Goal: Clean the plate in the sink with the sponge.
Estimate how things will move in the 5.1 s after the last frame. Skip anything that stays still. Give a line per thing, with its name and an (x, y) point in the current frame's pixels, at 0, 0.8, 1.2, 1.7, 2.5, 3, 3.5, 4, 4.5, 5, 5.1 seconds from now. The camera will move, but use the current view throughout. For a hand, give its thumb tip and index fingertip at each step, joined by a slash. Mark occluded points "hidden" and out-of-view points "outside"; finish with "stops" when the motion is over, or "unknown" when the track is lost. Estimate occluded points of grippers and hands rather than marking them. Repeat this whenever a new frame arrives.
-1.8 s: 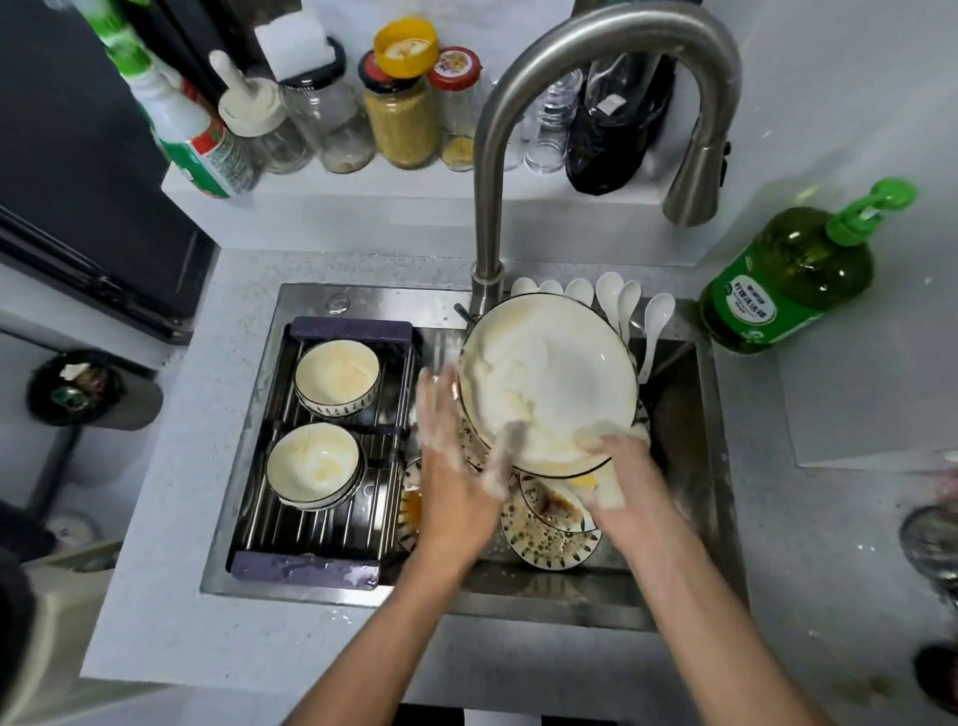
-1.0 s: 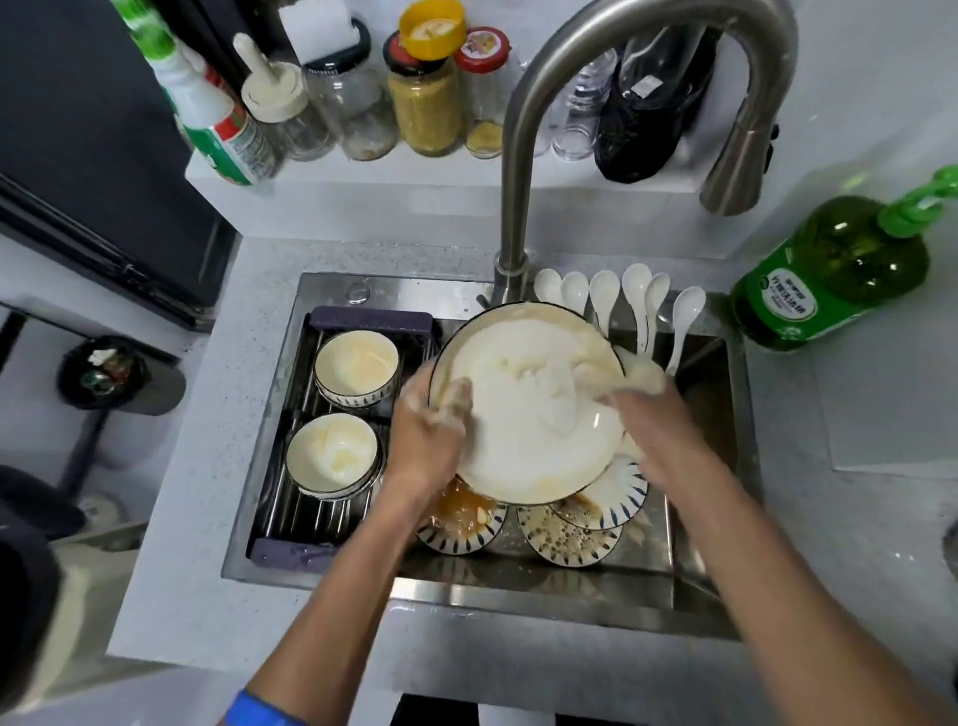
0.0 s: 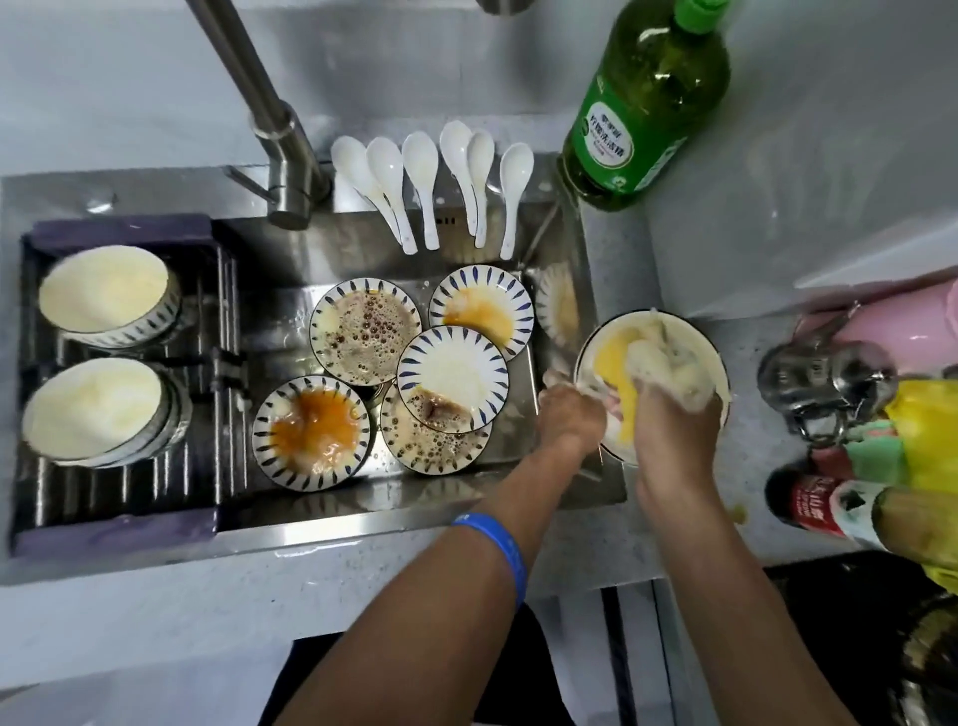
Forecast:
soapy yellow-green sponge: (647, 367) (537, 415) (423, 359) (304, 280) (296, 208) (297, 273) (324, 363) (333, 326) (342, 202) (267, 334) (273, 254)
blue-striped white plate: (452, 379) (440, 366) (374, 313) (219, 296) (157, 242) (171, 235) (150, 256) (178, 265) (166, 271) (118, 241) (40, 248)
left hand: (588, 402)/(584, 394) (415, 361)/(418, 337) (332, 329)/(314, 299) (195, 223)/(249, 262) (149, 164)/(212, 177) (141, 187)/(191, 190) (98, 200)/(111, 154) (127, 201)/(141, 169) (153, 201)/(214, 260) (90, 183)/(153, 208) (82, 180)/(106, 173)
right hand: (636, 374)/(655, 337) (541, 408)/(543, 401) (402, 367)/(415, 327) (326, 354)/(321, 300) (284, 277)/(269, 235) (277, 327)/(252, 272) (325, 374)/(296, 309) (335, 349)/(345, 272) (329, 284)/(320, 227) (262, 340)/(228, 277) (268, 323)/(249, 270)

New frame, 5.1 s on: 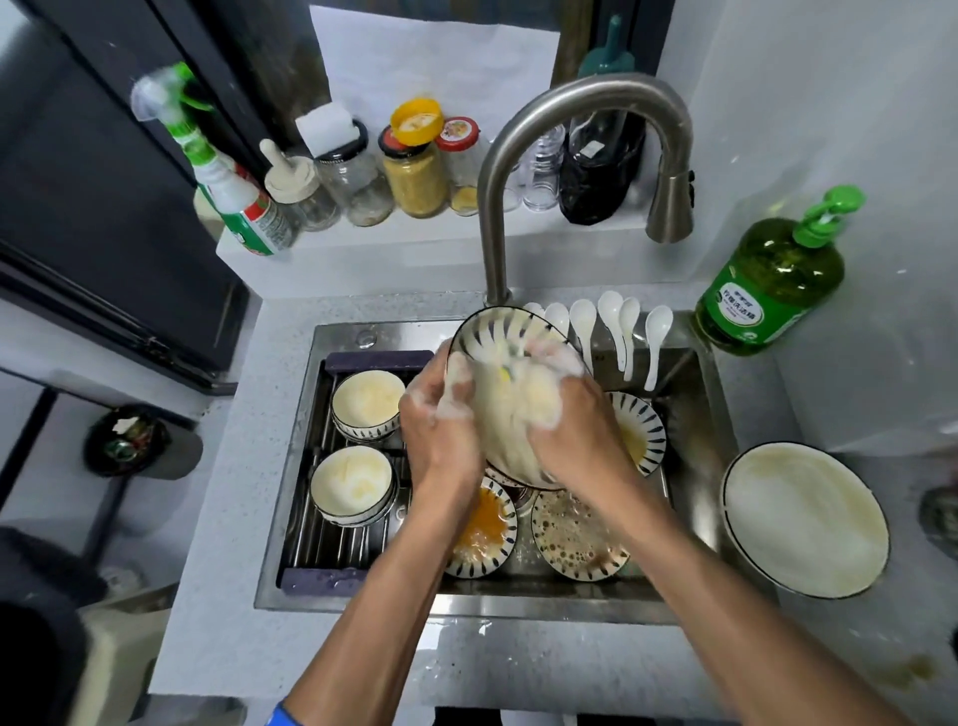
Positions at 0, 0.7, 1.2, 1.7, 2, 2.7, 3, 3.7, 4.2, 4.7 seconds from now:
soapy yellow-green sponge: (528, 389) (539, 388) (516, 443) (504, 429) (538, 382) (534, 396) (521, 467) (600, 405) (578, 443) (563, 416)
blue-striped white plate: (521, 397) (523, 410) (535, 397) (525, 403) (516, 382) (510, 389) (510, 387) (507, 377) (485, 382) (504, 412)
left hand: (462, 353)/(500, 357) (471, 356)/(489, 342) (467, 352)/(468, 332) (462, 360)/(472, 338) (452, 354)/(451, 328) (448, 354)/(453, 331) (450, 351)/(436, 324) (443, 354)/(446, 344) (433, 351)/(439, 365) (476, 387)/(480, 384)
right hand: (522, 430)/(512, 397) (528, 454)/(516, 399) (521, 436)/(505, 387) (530, 446)/(513, 406) (534, 449)/(522, 396) (528, 449)/(517, 388) (527, 459)/(512, 396) (560, 414)/(571, 370) (539, 423)/(535, 391) (559, 418)/(546, 385)

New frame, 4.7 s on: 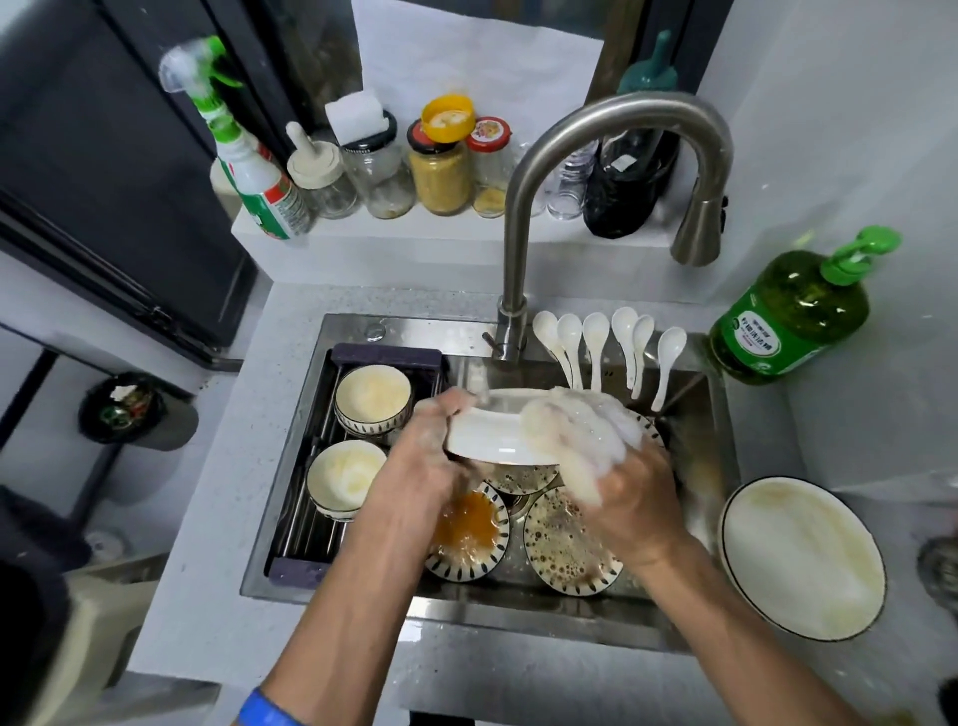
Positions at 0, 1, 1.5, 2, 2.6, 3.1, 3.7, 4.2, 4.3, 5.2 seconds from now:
soapy yellow-green sponge: (572, 437) (610, 359) (577, 364) (568, 373) (607, 338) (625, 367) (570, 358) (628, 343) (651, 383) (652, 468)
blue-striped white plate: (512, 427) (538, 392) (550, 400) (546, 420) (551, 416) (547, 425) (554, 399) (552, 399) (553, 397) (567, 411)
left hand: (485, 398)/(490, 396) (556, 436)/(527, 397) (568, 420)/(535, 375) (537, 429)/(528, 380) (560, 443)/(538, 377) (556, 439)/(529, 387) (567, 422)/(537, 361) (569, 392)/(540, 353) (569, 361)/(539, 346) (575, 475)/(534, 397)
right hand: (567, 438)/(556, 403) (595, 402)/(607, 369) (581, 394)/(597, 350) (559, 392)/(561, 335) (579, 367)/(595, 340) (592, 387)/(591, 346) (567, 387)/(586, 340) (583, 383)/(599, 325) (600, 375)/(627, 332) (608, 463)/(607, 418)

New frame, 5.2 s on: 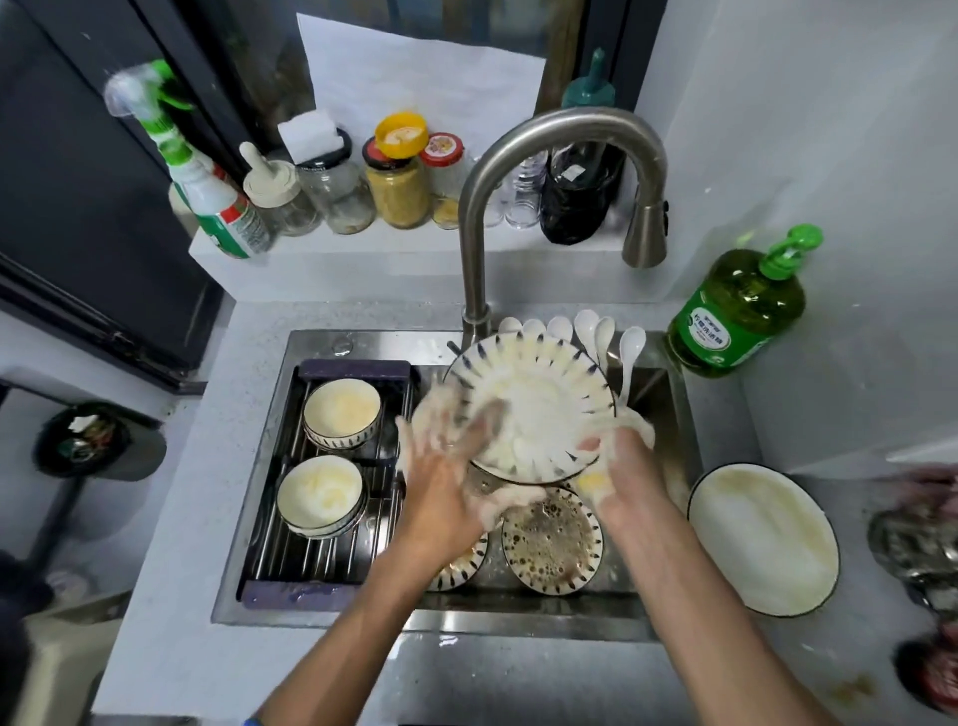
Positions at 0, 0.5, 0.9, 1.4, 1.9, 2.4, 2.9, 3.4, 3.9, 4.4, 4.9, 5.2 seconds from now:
soapy yellow-green sponge: (611, 457) (616, 405) (747, 520) (619, 517) (633, 538) (538, 455) (515, 452) (524, 409) (509, 425) (517, 454) (509, 419) (506, 466)
blue-striped white plate: (528, 407) (577, 441) (727, 526) (745, 533) stops
blue-striped white plate: (552, 540) (552, 540) (552, 540) (550, 527) (540, 512) (516, 451) (538, 435) (524, 428) (513, 427) (508, 410) (506, 435) (510, 436)
left hand: (535, 468)/(492, 394) (512, 434)/(516, 413) (671, 517)/(669, 491) (528, 544)/(529, 549) (511, 509)/(516, 502) (481, 436)/(489, 430) (479, 407)/(500, 410) (466, 407)/(480, 405) (460, 404)/(485, 405) (459, 383)/(459, 363) (456, 423)/(474, 411) (454, 417)/(474, 409)
right hand: (568, 454)/(567, 411) (590, 468)/(606, 433) (734, 528)/(747, 512) (602, 528)/(606, 508) (623, 518)/(625, 511) (520, 457)/(511, 438) (533, 464)/(503, 447) (514, 457)/(490, 432) (527, 460)/(523, 422) (512, 470)/(497, 448) (507, 469)/(505, 440) (511, 462)/(497, 447)

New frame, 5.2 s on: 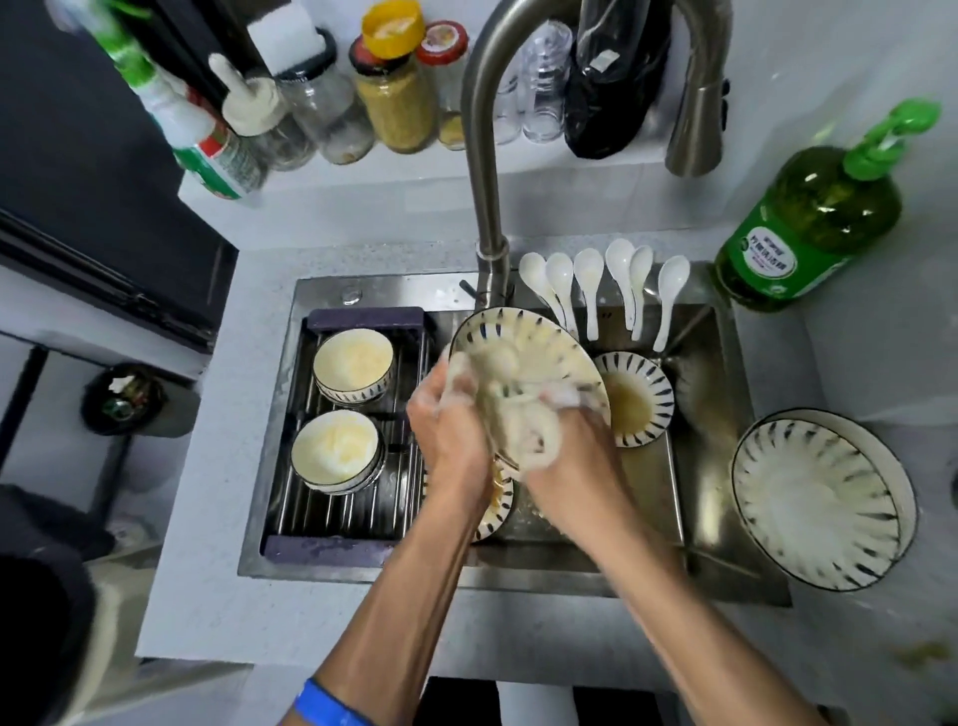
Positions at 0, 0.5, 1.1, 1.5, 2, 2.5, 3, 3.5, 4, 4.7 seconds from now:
soapy yellow-green sponge: (525, 427) (521, 360) (506, 365) (551, 355) (564, 401) (596, 376) (601, 366) (594, 403) (603, 324) (599, 280)
blue-striped white plate: (528, 392) (510, 395) (484, 378) (484, 389) (471, 364) (488, 384) (493, 356) (523, 382) (496, 339) (517, 363)
left hand: (465, 373)/(487, 363) (438, 369)/(453, 355) (424, 350)/(455, 349) (438, 342)/(441, 319) (425, 352)/(422, 315) (425, 344)/(420, 287) (428, 310)/(438, 274) (495, 374)/(502, 362) (520, 388)/(507, 367) (525, 402)/(518, 375)
right hand: (531, 421)/(514, 406) (518, 405)/(500, 379) (499, 406)/(488, 389) (547, 389)/(553, 349) (522, 365)/(532, 339) (532, 363)/(536, 353) (552, 359)/(547, 329) (574, 418)/(542, 375) (589, 317)/(601, 267) (574, 319)/(571, 273)

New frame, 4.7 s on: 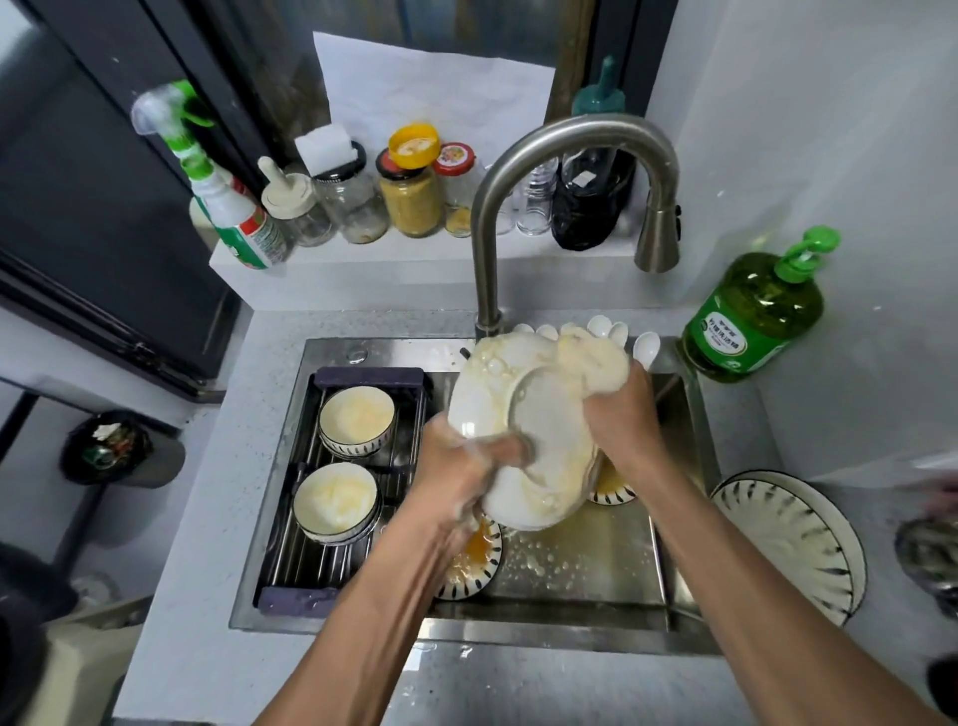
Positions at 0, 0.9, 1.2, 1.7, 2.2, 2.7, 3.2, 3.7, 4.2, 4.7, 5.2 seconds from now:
soapy yellow-green sponge: (590, 362) (597, 366) (561, 396) (583, 384) (603, 460) (733, 529) (713, 506) (697, 534) (613, 512) (637, 515) (525, 453)
blue-striped white plate: (524, 431) (512, 401) (518, 434) (505, 406) (522, 455) (644, 507) (749, 524) (801, 560) stops
blue-striped white plate: hidden hidden hidden hidden hidden (507, 466) (507, 466) (507, 466) (506, 472) (504, 460) (539, 473)
left hand: (529, 464)/(523, 440) (517, 438)/(480, 407) (526, 464)/(490, 423) (516, 437)/(475, 408) (528, 526)/(542, 483) (606, 501)/(613, 479) (660, 526)/(665, 520) (556, 495)/(549, 493) (479, 477)/(481, 478) (470, 479)/(479, 464) (483, 449)/(490, 440)
right hand: (570, 394)/(567, 355) (571, 410)/(585, 369) (563, 439)/(569, 385) (563, 409)/(567, 372) (577, 484)/(574, 437) (720, 558)/(726, 508) (688, 513)/(693, 489) (676, 597)/(693, 582) (612, 517)/(600, 492) (622, 508)/(620, 515) (532, 466)/(513, 449)

